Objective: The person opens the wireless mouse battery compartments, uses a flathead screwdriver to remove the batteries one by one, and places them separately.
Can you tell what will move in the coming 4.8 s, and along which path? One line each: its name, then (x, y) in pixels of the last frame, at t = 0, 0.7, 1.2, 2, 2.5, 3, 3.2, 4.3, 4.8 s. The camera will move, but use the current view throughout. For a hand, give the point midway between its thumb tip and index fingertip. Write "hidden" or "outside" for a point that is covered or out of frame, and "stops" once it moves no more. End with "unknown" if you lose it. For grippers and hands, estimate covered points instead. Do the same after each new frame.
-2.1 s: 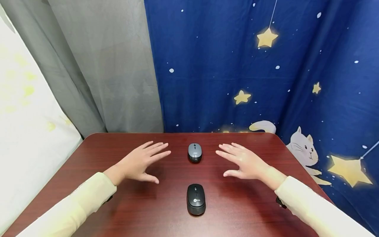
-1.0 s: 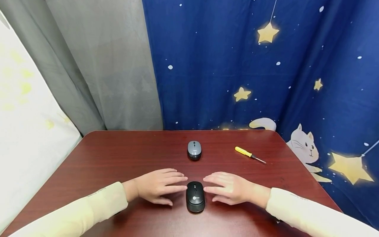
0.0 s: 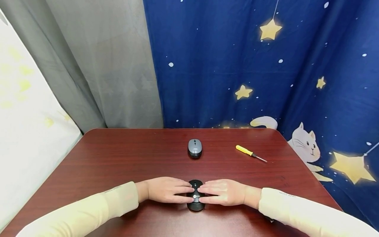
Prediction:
black wireless mouse: (195, 196) (195, 196) (196, 195) (195, 193) (196, 187) (195, 180) (195, 176) (194, 168) (193, 172)
left hand: (183, 200) (186, 201) (187, 202) (187, 199) (187, 190) (188, 179) (186, 174) (185, 161) (186, 169)
right hand: (202, 201) (200, 201) (200, 201) (199, 198) (199, 191) (199, 181) (198, 176) (196, 160) (196, 164)

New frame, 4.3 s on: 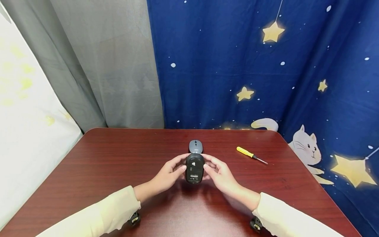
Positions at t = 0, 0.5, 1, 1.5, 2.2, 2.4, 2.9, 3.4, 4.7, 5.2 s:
black wireless mouse: (195, 169) (194, 173) (194, 172) (193, 172) (193, 173) (193, 173) (193, 174) stops
left hand: (186, 162) (188, 170) (188, 169) (188, 169) (188, 169) (188, 170) (188, 171) stops
right hand: (198, 161) (197, 165) (197, 165) (197, 165) (193, 164) (192, 165) (192, 166) (192, 167) (192, 163) (194, 157)

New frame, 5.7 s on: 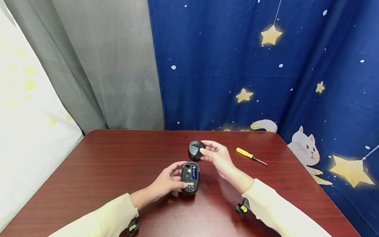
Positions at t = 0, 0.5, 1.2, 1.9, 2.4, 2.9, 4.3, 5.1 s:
black wireless mouse: (190, 178) (188, 181) (186, 187) stops
black battery cover: (200, 147) (193, 145) (183, 159) (188, 167) stops
left hand: (185, 174) (183, 177) (180, 182) stops
right hand: (197, 147) (191, 145) (182, 159) (187, 168) (187, 168) (188, 169) (191, 166) (211, 149)

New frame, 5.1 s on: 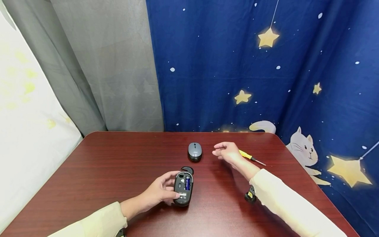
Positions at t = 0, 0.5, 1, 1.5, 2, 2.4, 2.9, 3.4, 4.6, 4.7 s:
yellow-handled flathead screwdriver: (250, 157) (250, 157) (250, 157) (250, 157) (250, 157) (250, 157) (250, 156) (251, 157) (243, 152) (242, 152)
right hand: (210, 150) (228, 142) (236, 145) (237, 152) (237, 154) (237, 153) (238, 153) (239, 151) (235, 144) (235, 143)

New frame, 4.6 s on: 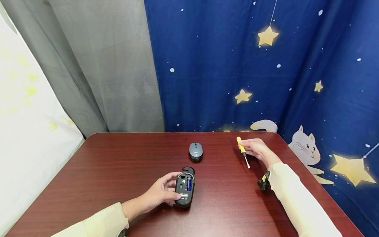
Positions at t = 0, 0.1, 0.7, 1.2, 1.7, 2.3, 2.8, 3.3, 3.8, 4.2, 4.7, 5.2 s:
yellow-handled flathead screwdriver: (243, 152) (243, 151) (233, 150) (224, 149) (211, 152) (201, 155) (198, 158) (194, 162) (194, 164) (196, 160) (197, 163) (198, 165)
right hand: (236, 143) (236, 143) (230, 141) (223, 139) (211, 142) (202, 144) (198, 147) (192, 157) (191, 156) (194, 147) (196, 153) (196, 155)

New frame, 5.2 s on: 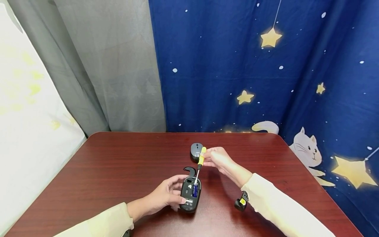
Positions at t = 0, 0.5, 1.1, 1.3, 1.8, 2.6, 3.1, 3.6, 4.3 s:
yellow-handled flathead screwdriver: (200, 165) (200, 159) (200, 163) (199, 164) (199, 163) (204, 154) (218, 148) (229, 148) (233, 155)
right hand: (198, 155) (200, 146) (198, 152) (197, 154) (196, 153) (205, 143) (217, 137) (228, 137) (231, 146)

